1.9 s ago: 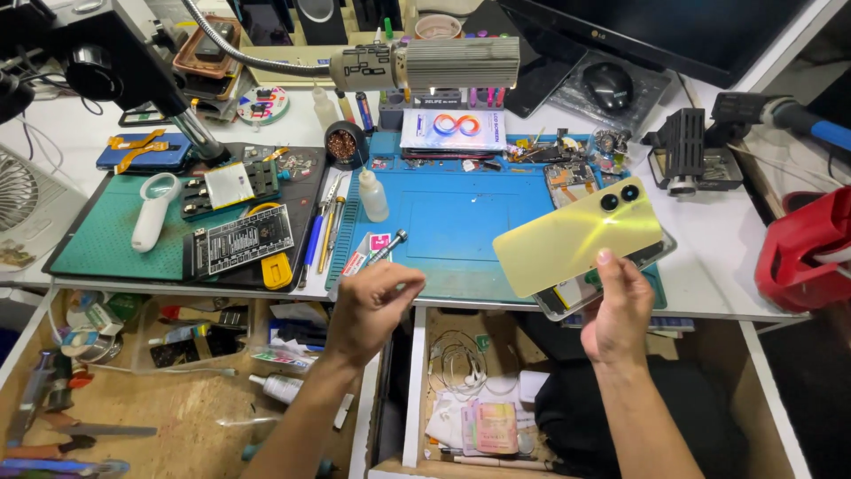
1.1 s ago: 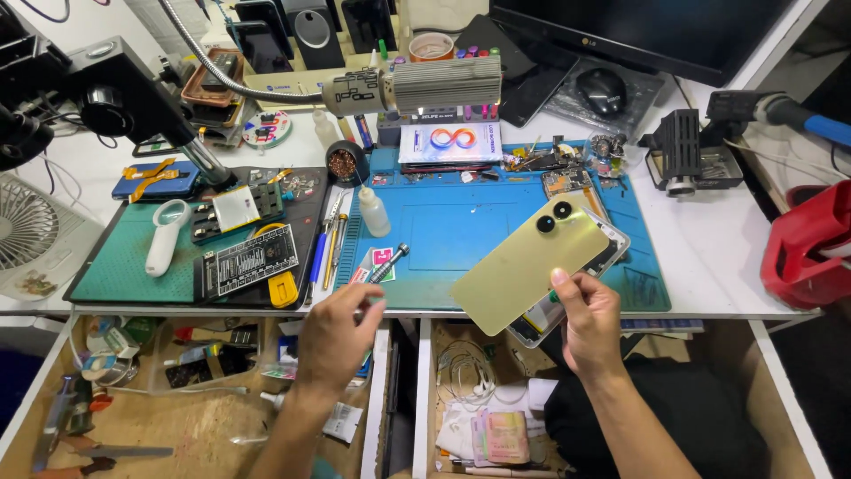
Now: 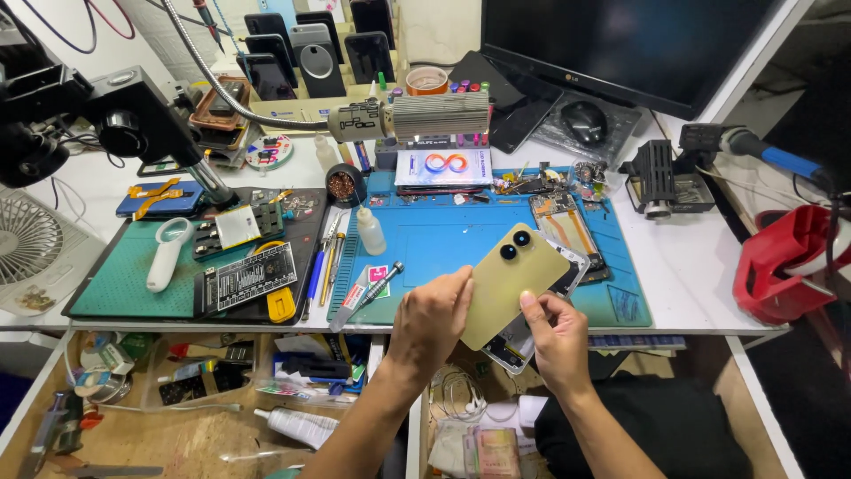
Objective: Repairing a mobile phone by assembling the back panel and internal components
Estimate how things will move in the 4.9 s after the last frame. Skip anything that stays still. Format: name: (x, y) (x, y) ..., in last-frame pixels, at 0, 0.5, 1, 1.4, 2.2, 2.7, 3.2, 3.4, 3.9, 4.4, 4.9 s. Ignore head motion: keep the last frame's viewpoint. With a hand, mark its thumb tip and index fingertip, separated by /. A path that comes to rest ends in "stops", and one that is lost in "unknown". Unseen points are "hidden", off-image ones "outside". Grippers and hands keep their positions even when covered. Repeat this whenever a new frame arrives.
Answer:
left hand: (471, 281)/(473, 275) (472, 283)/(471, 279) (468, 285)/(469, 280) (468, 296)/(464, 276) (465, 291)/(465, 291) (422, 280)/(424, 284) (394, 385)/(398, 373) (392, 368)/(403, 354) (511, 324)/(488, 281) (513, 304)/(506, 318) (371, 346)/(372, 312)

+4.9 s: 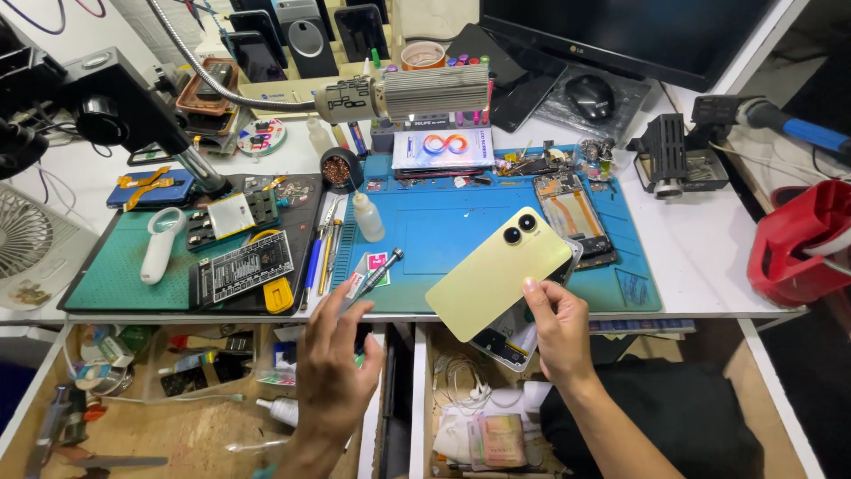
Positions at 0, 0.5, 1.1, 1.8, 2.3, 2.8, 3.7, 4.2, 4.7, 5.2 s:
gold phone back panel: (499, 274) (471, 289) (445, 324) (456, 274) (458, 272) (467, 276) (524, 323) stops
opened phone body with white frame: (527, 301) (507, 311) (497, 313) (505, 288) (500, 282) (502, 283) (487, 283) stops
left hand: (369, 337)/(369, 302) (458, 353)/(403, 265) (456, 397)/(448, 331) (481, 331)/(466, 287) (471, 338)/(453, 288) (473, 337)/(448, 290) (457, 339)/(461, 320) (475, 320)/(475, 329) (476, 321)/(480, 323) (478, 319)/(482, 318)
right hand: (529, 281)/(537, 315) (504, 291)/(493, 316) (493, 318)/(481, 267) (514, 289)/(559, 239) (515, 288)/(545, 239) (516, 288)/(542, 240) (550, 322)/(488, 288) (524, 363)/(480, 295) (530, 356)/(480, 292) (528, 351)/(480, 292)

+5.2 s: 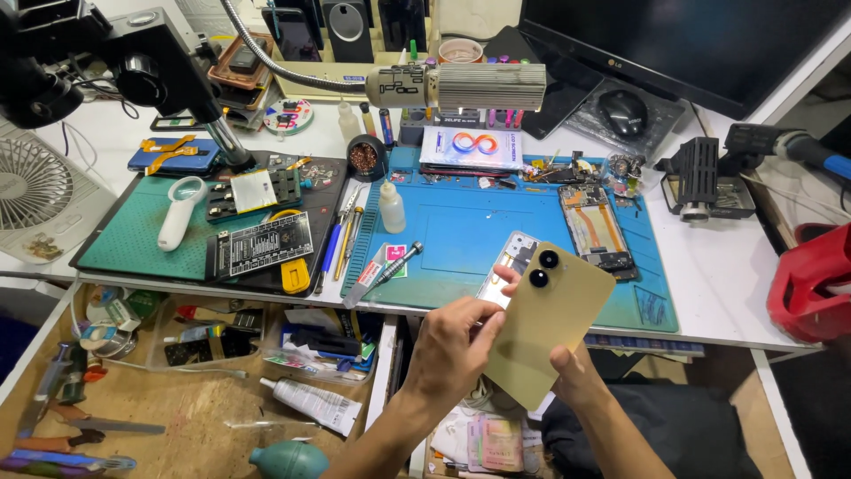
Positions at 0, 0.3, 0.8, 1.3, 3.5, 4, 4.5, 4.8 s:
gold phone back panel: (547, 326) (543, 323) (540, 325) (541, 326) (589, 311) (578, 312) (523, 349) (533, 366)
right hand: (560, 352)/(508, 290) (560, 344)/(505, 287) (554, 348)/(504, 287) (554, 352)/(504, 287) (664, 317)/(547, 274) (640, 321)/(533, 281) (569, 319)/(463, 334) (561, 345)/(464, 353)

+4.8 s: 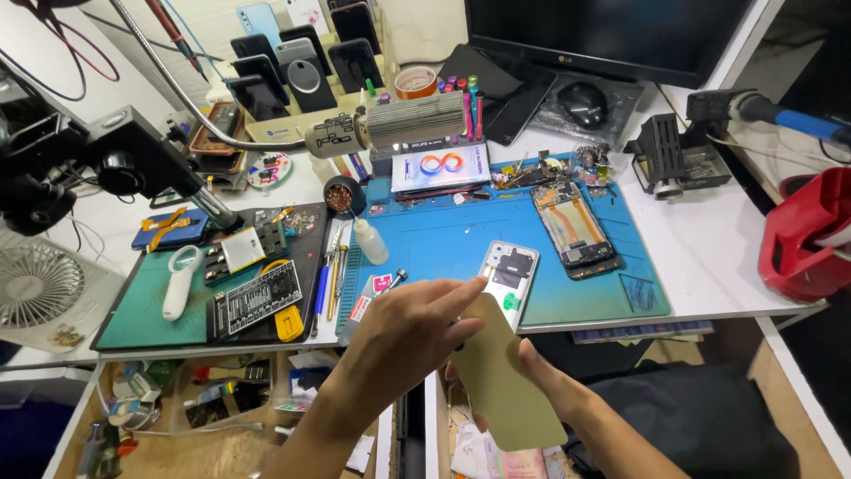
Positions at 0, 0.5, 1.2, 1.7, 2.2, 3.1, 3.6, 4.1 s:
left hand: (472, 329)/(481, 284) (454, 339)/(468, 311) (459, 313)/(464, 306) (450, 308)/(453, 316) (452, 294)/(466, 282) (451, 284)/(458, 284) (470, 306)/(473, 289) (460, 303)/(462, 301)
right hand: (525, 347)/(446, 367) (506, 347)/(452, 378) (501, 341)/(448, 367) (493, 341)/(444, 365) (497, 336)/(443, 358) (515, 326)/(445, 346) (502, 338)/(449, 367) (495, 340)/(448, 371)

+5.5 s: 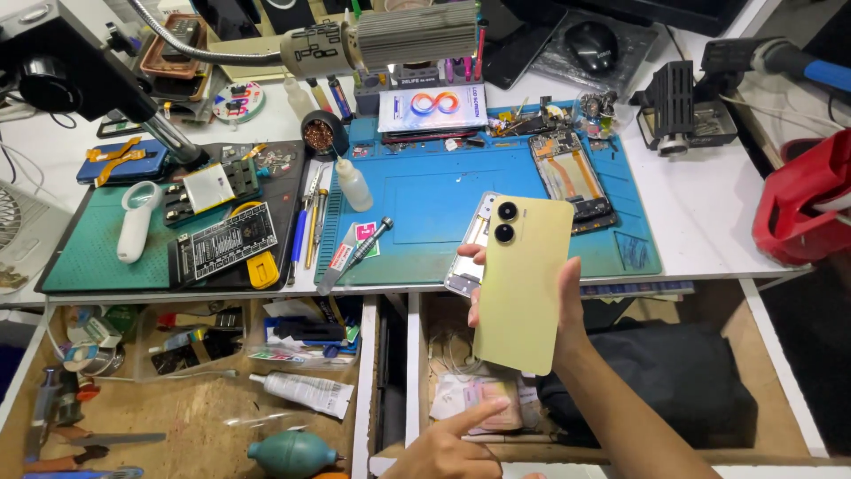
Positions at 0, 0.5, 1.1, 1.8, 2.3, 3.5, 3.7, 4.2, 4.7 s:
gold phone back panel: (523, 283) (523, 283) (531, 273) (536, 273) stops
left hand: (496, 457)/outside (506, 353)/(505, 349) (491, 339)/(504, 356) (500, 343)/(494, 351) (484, 338)/(488, 354) (479, 332)/(490, 345) (478, 330)/(486, 346) (475, 330)/(490, 346) (488, 337)/(488, 348)
right hand: (579, 264)/(480, 261) (578, 266)/(479, 248) (581, 270)/(470, 240) (582, 266)/(490, 239) (587, 267)/(503, 236) stops

